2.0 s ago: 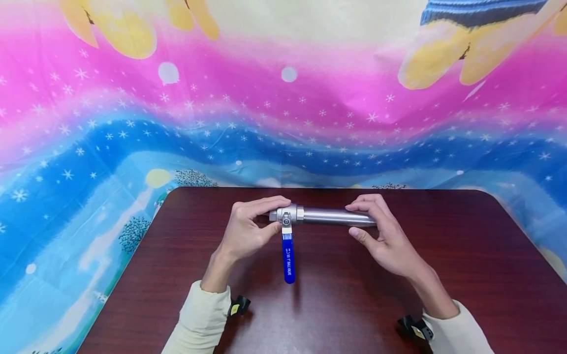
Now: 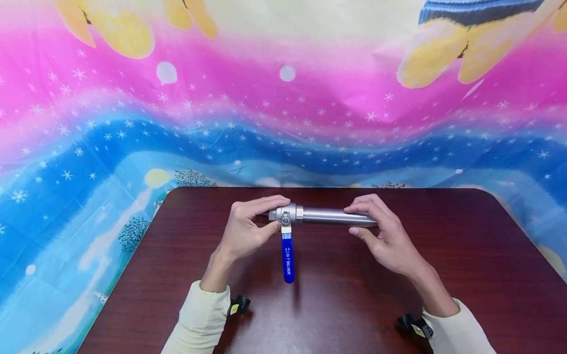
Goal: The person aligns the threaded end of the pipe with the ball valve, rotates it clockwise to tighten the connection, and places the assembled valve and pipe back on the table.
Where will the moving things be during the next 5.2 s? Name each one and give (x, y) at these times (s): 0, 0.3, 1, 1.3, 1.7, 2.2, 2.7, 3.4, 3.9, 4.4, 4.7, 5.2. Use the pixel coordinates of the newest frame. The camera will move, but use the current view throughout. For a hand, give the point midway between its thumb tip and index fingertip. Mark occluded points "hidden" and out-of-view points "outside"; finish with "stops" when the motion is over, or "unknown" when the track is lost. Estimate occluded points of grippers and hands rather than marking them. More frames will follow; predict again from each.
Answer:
steel ball valve with blue handle: (286, 219) (286, 220) (285, 220) (285, 219) (285, 219) (285, 219) (286, 219) (283, 217) (280, 216) (278, 228) (282, 235) (284, 249)
threaded steel pipe: (339, 216) (340, 217) (339, 217) (339, 217) (339, 217) (339, 216) (340, 215) (338, 214) (335, 218) (331, 227) (334, 233) (331, 246)
left hand: (288, 213) (288, 213) (287, 213) (287, 213) (286, 214) (287, 213) (287, 213) (285, 211) (282, 212) (280, 223) (285, 230) (288, 243)
right hand: (351, 221) (352, 220) (350, 219) (350, 221) (350, 221) (351, 218) (352, 217) (351, 217) (350, 221) (349, 231) (350, 238) (346, 250)

